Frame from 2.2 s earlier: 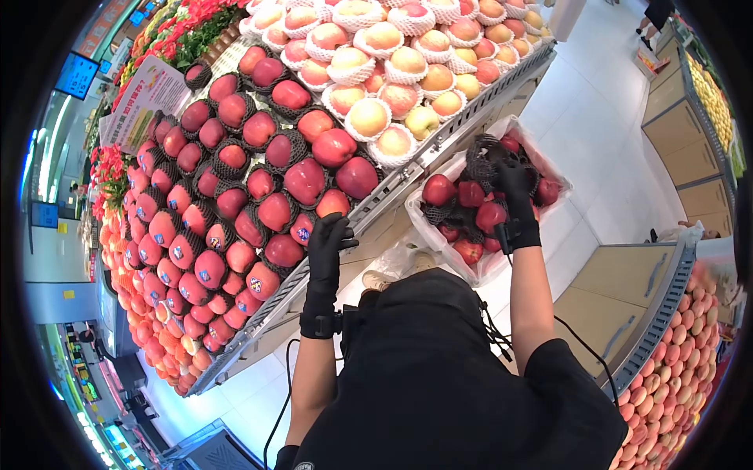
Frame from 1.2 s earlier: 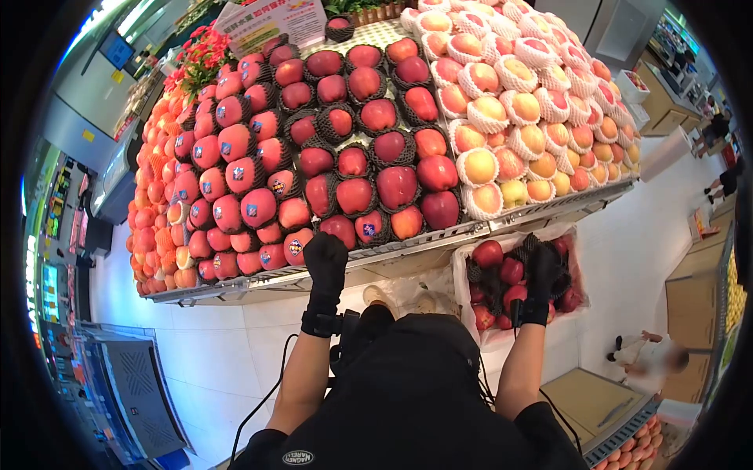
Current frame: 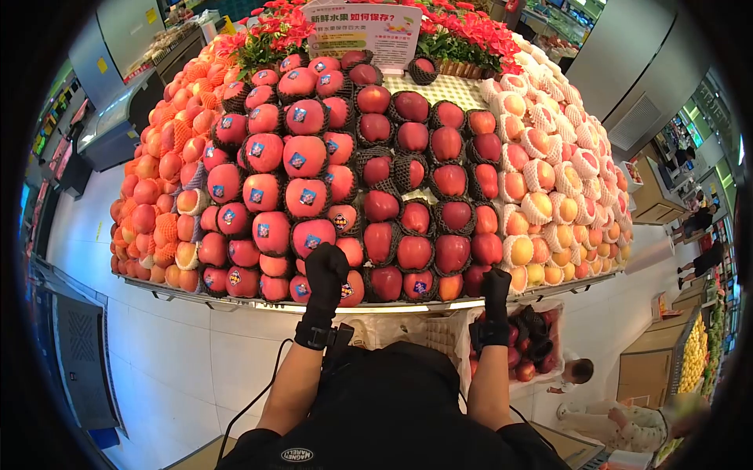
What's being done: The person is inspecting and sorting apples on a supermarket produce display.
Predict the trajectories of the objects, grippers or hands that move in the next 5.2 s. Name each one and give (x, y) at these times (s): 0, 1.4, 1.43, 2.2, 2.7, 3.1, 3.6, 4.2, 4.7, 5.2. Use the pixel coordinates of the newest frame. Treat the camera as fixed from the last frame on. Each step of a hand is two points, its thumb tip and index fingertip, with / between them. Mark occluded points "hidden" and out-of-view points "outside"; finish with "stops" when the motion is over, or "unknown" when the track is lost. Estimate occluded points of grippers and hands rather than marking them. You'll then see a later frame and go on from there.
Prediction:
red apple: (481, 122) (481, 122) (481, 122) (481, 122) (481, 122) (477, 120) (474, 120) (496, 107) (449, 176) (416, 198)
black foam net sleeve: (468, 127) (468, 127) (468, 127) (468, 127) (468, 127) (469, 121) (468, 120) (488, 103) (439, 171) (404, 177)
left hand: (327, 246)/(331, 266) (379, 228)/(379, 220) (382, 229)/(381, 221) (398, 231)/(394, 227) (399, 230)/(395, 226) (395, 232)/(391, 227) (397, 230)/(392, 225) (395, 229)/(391, 225) (400, 203)/(399, 192) (415, 208)/(403, 189)
right hand: (486, 272)/(485, 279) (479, 210)/(484, 220) (481, 205)/(485, 216) (493, 152)/(505, 139) (477, 136)/(495, 122) (469, 132)/(483, 104) (468, 130)/(475, 113) (484, 117)/(502, 93) (436, 190)/(457, 150) (433, 202)/(448, 169)

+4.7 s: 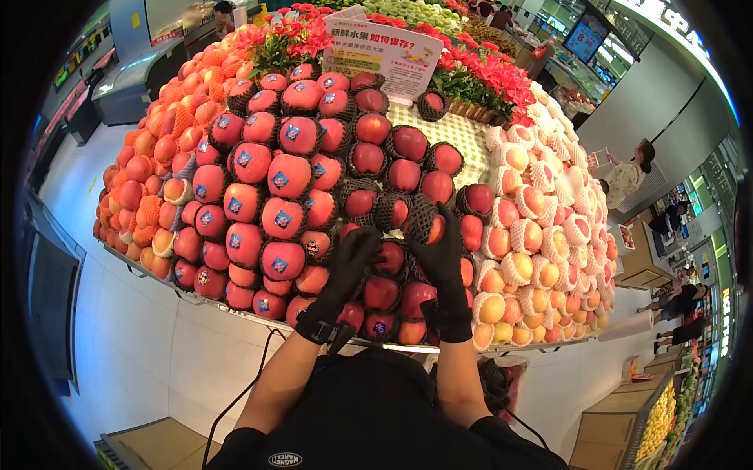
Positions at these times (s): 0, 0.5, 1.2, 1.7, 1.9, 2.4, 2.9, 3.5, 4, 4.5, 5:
red apple: (429, 226) (391, 243) (392, 259) (391, 252) (397, 253) (405, 253) (398, 251) (381, 247) (391, 257) (396, 243) (386, 250)
black foam net sleeve: (420, 220) (383, 218) (385, 232) (372, 228) (372, 228) (375, 236) (376, 231) (401, 241) (409, 246) (422, 235) (428, 237)
left hand: (371, 245)/(373, 233) (385, 255)/(378, 232) (369, 274)/(370, 248) (363, 270)/(366, 243) (365, 268)/(366, 243) (374, 259)/(372, 244) (373, 262)/(365, 236) (380, 270)/(375, 240) (386, 279)/(377, 238) (395, 271)/(385, 245) (403, 277)/(378, 232)
right hand: (410, 241)/(442, 203) (404, 253)/(427, 221) (416, 244)/(414, 236) (375, 273)/(407, 230) (381, 275)/(414, 230) (418, 256)/(413, 240) (397, 261)/(417, 230) (421, 251)/(426, 233) (423, 253)/(406, 240) (419, 251)/(418, 234) (429, 253)/(420, 242)

